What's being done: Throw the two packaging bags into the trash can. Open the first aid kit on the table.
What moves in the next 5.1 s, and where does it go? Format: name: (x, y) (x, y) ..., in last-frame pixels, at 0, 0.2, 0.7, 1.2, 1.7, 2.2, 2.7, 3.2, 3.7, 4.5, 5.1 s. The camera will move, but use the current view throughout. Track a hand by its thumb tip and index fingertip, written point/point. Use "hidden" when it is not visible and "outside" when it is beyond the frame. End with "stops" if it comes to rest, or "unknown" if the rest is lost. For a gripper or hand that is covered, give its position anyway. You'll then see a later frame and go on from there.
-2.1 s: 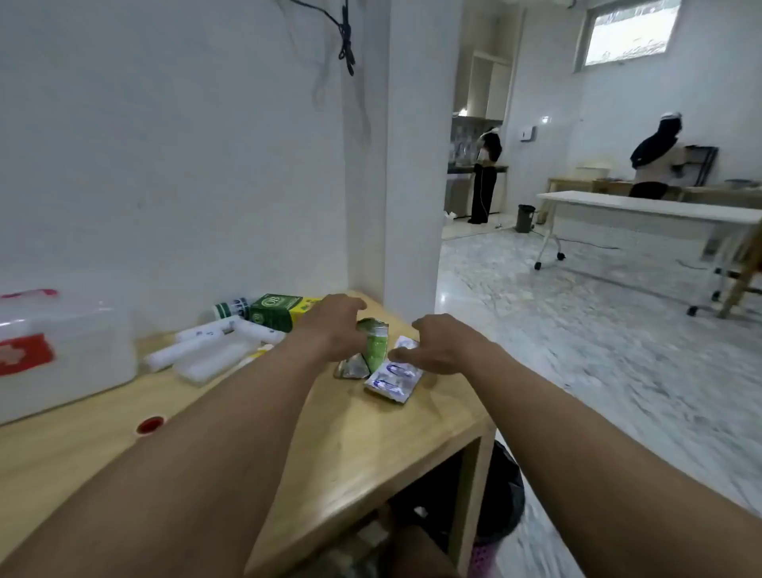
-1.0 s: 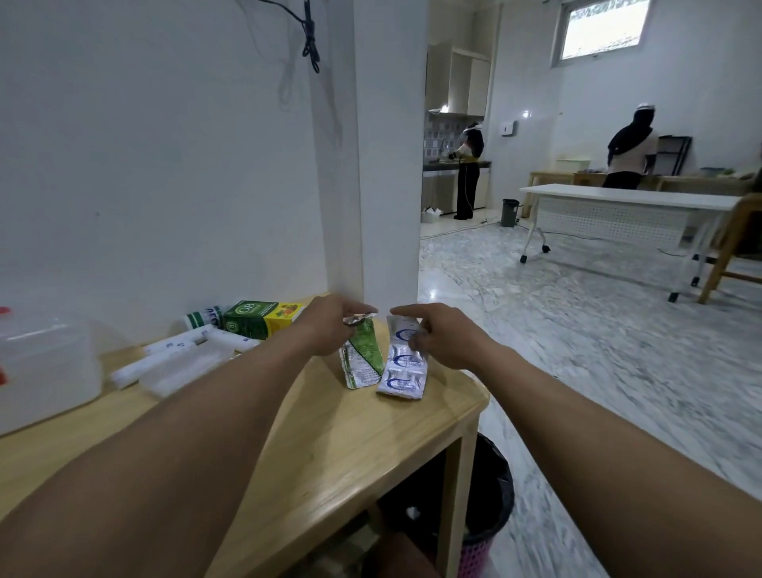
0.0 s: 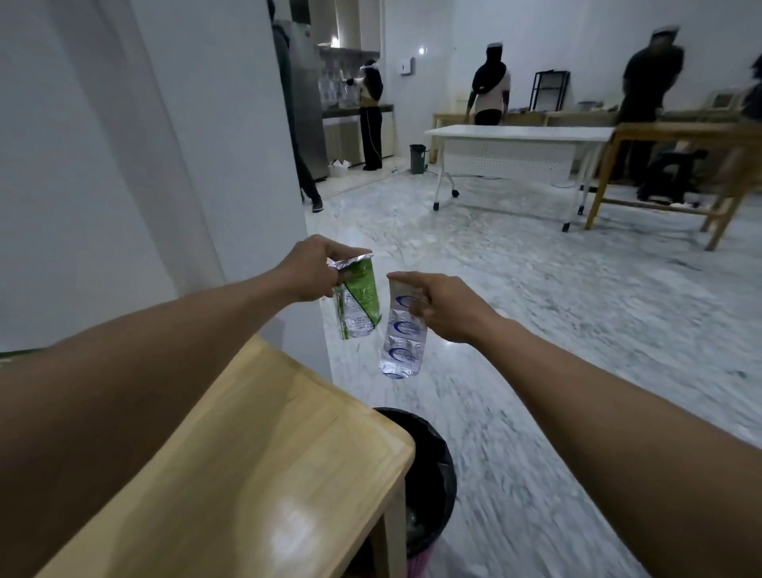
green and silver foil packet: (356, 297) (365, 327) (360, 393) hidden hidden hidden hidden hidden hidden hidden hidden
silver and blue foil packet: (405, 330) (409, 357) (402, 410) hidden hidden hidden hidden hidden hidden hidden hidden
left hand: (346, 272)/(370, 252) (358, 303)/(379, 291) (357, 363)/(381, 338) (357, 320)/(354, 295) (109, 292)/(91, 244) unknown
right hand: (420, 300)/(393, 272) (424, 333)/(399, 307) (410, 379)/(394, 360) (384, 325)/(392, 305) (218, 274)/(252, 234) unknown

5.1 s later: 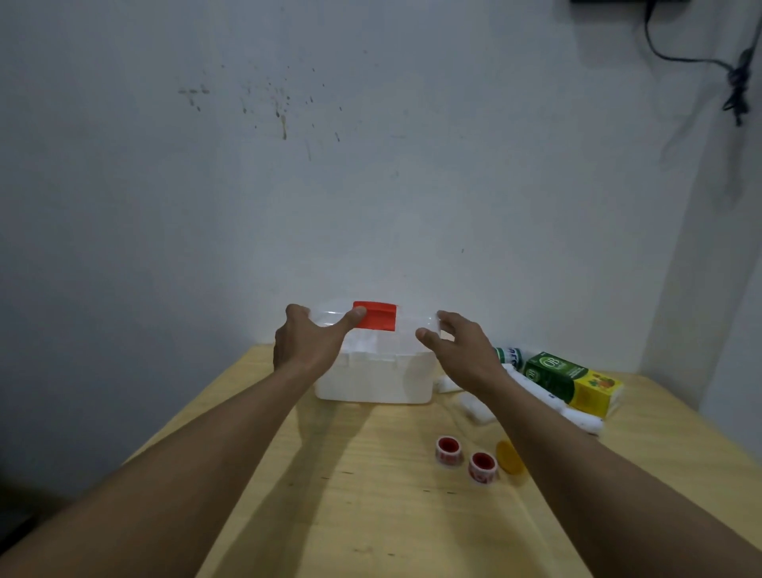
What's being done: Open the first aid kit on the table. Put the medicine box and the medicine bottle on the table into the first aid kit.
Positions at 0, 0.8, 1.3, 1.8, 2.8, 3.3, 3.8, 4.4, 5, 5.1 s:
green and yellow medicine box: (573, 384) (573, 384) (573, 384) (570, 382) (564, 377) (511, 319) (410, 335) (395, 346) (395, 354) (395, 354)
left hand: (361, 305)/(309, 311) (334, 281)/(313, 256) (341, 284)/(321, 270) (383, 306)/(362, 286) (413, 355)/(394, 328) (369, 344)/(354, 319) (353, 352)/(348, 324) (356, 352)/(353, 326) (376, 351)/(370, 324) (376, 353)/(371, 325)
right hand: (419, 327)/(439, 309) (425, 315)/(437, 280) (426, 309)/(436, 278) (451, 315)/(458, 288) (586, 388)/(594, 375) (527, 330)/(543, 303) (424, 329)/(429, 305) (398, 351)/(405, 330) (490, 327)/(470, 330) (500, 347)/(484, 348)

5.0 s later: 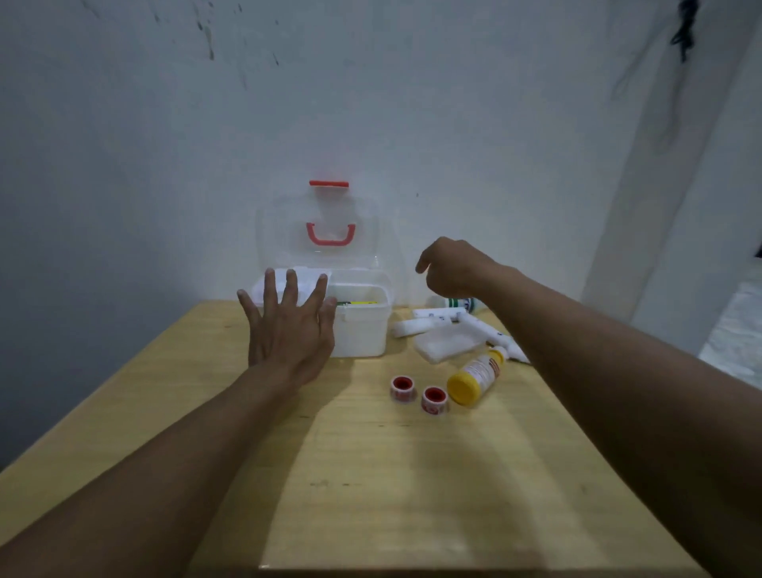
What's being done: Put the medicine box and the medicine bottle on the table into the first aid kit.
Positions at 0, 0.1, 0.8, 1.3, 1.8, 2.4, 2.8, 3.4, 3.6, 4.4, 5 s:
flat white gauze pack: (449, 342) (449, 342) (439, 341) (448, 294) (370, 278) (354, 292) (345, 295) (339, 297) hidden hidden hidden
left hand: (329, 298)/(322, 271) (329, 299)/(324, 272) (328, 298)/(323, 275) (309, 289)/(303, 265) (294, 288)/(288, 263) (297, 292)/(296, 270) (299, 292)/(298, 273) (297, 293)/(299, 278) (297, 293)/(299, 278) (343, 299)/(339, 275) (343, 300)/(338, 283)
right hand: (444, 270)/(425, 274) (454, 289)/(439, 292) (464, 353)/(442, 323) (470, 305)/(456, 271) (379, 288)/(392, 261) (354, 285)/(367, 274) (359, 299)/(360, 281) (360, 290)/(360, 298) (357, 282)/(354, 291) (434, 260)/(428, 264) (418, 334)/(430, 311)

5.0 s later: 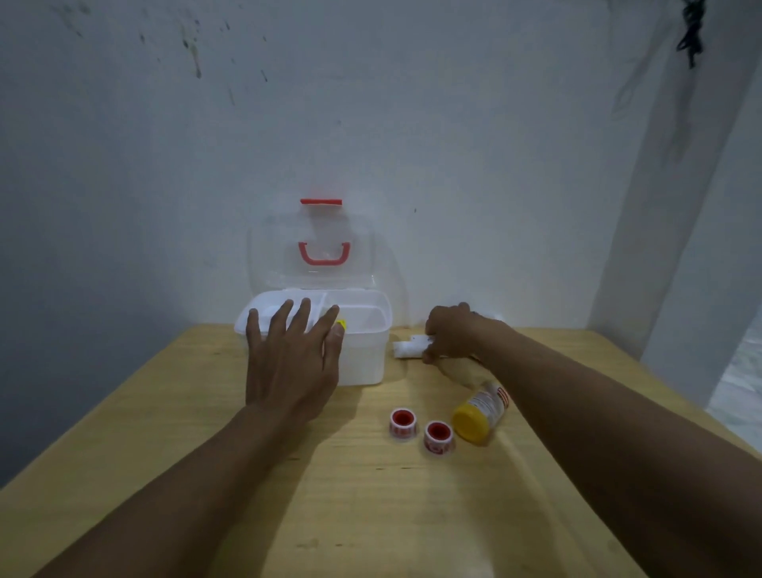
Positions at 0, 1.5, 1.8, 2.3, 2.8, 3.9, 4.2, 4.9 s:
pair of long white bandage rolls: (416, 347) (383, 285) (368, 310) (351, 318) (350, 317) hidden hidden hidden
left hand: (335, 326)/(332, 306) (304, 322)/(304, 300) (293, 319)/(292, 292) (296, 320)/(294, 295) (295, 320)/(295, 296) (334, 322)/(331, 295) (330, 325)/(331, 298) (330, 324)/(327, 303)
right hand: (419, 357)/(431, 332) (400, 302)/(387, 274) (390, 314)/(364, 295) (362, 326)/(357, 305) (361, 326)/(356, 308) (406, 300)/(413, 298) (506, 342)/(490, 331) (550, 400)/(519, 348)

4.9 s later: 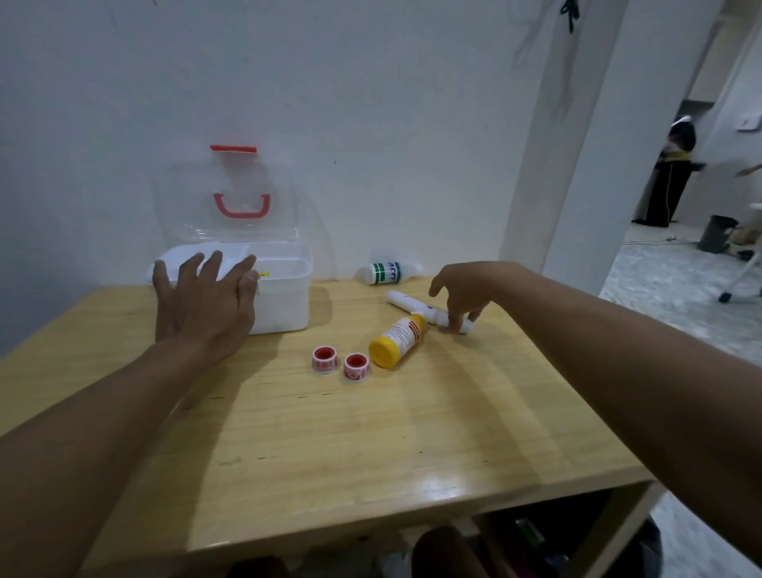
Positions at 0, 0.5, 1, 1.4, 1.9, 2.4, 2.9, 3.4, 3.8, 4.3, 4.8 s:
long and short white bandage rolls: (430, 312) (414, 299) (406, 296) (323, 245) (261, 263) hidden hidden hidden hidden hidden hidden
white bottle with green label: (389, 273) (389, 273) (389, 273) (389, 273) (389, 273) (389, 273) (389, 273) (389, 273) (388, 273) (392, 275) (361, 242)
left hand: (249, 272)/(247, 255) (247, 272)/(246, 259) (244, 269)/(244, 253) (209, 264)/(210, 248) (209, 263)/(210, 244) (210, 263)/(213, 247) (216, 255)/(215, 240) (244, 272)/(242, 256) (242, 270)/(240, 258) (241, 271)/(240, 260) (225, 272)/(224, 252)
right hand: (455, 331)/(433, 291) (419, 297)/(421, 278) (407, 310)/(414, 292) (336, 260)/(330, 243) (280, 274)/(275, 258) (270, 273)/(257, 279) (304, 233)/(288, 240) (389, 265)/(391, 257) (406, 283)/(404, 265) (420, 291)/(418, 269) (370, 211)/(364, 207)

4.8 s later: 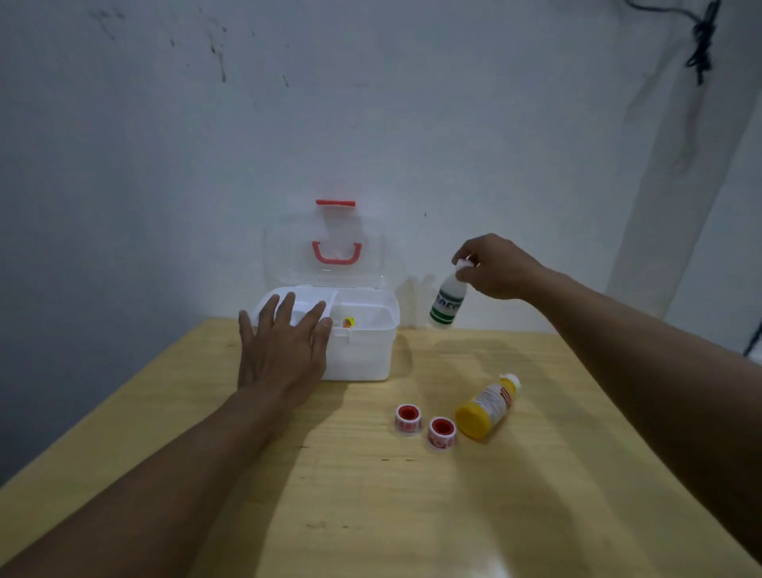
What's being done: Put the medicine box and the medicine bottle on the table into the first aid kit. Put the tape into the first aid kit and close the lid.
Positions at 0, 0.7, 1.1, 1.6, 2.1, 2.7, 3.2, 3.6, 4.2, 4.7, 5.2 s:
white bottle with green label: (450, 296) (370, 298) (374, 308) stops
yellow bottle with white cap: (488, 406) (488, 406) (488, 406) (488, 406) (483, 412) (497, 412) (500, 396) (458, 301) (373, 293) (379, 314) (381, 316)
left hand: (322, 319)/(320, 298) (323, 318)/(322, 303) (324, 318)/(324, 303) (332, 321)/(329, 300) (334, 330)/(328, 305) (337, 329)/(332, 305) (337, 328)/(331, 303) (329, 322)/(329, 298) (321, 323)/(325, 303) (318, 321)/(321, 297) (324, 333)/(315, 296)
right hand: (461, 266)/(455, 260) (379, 269)/(365, 260) (385, 290)/(369, 283) (438, 303)/(436, 294) (499, 379)/(519, 390) (473, 379)/(485, 381) (482, 351)/(475, 348) (458, 257)/(448, 250) (377, 260)/(369, 249) (381, 309)/(372, 292) (409, 351)/(404, 323)

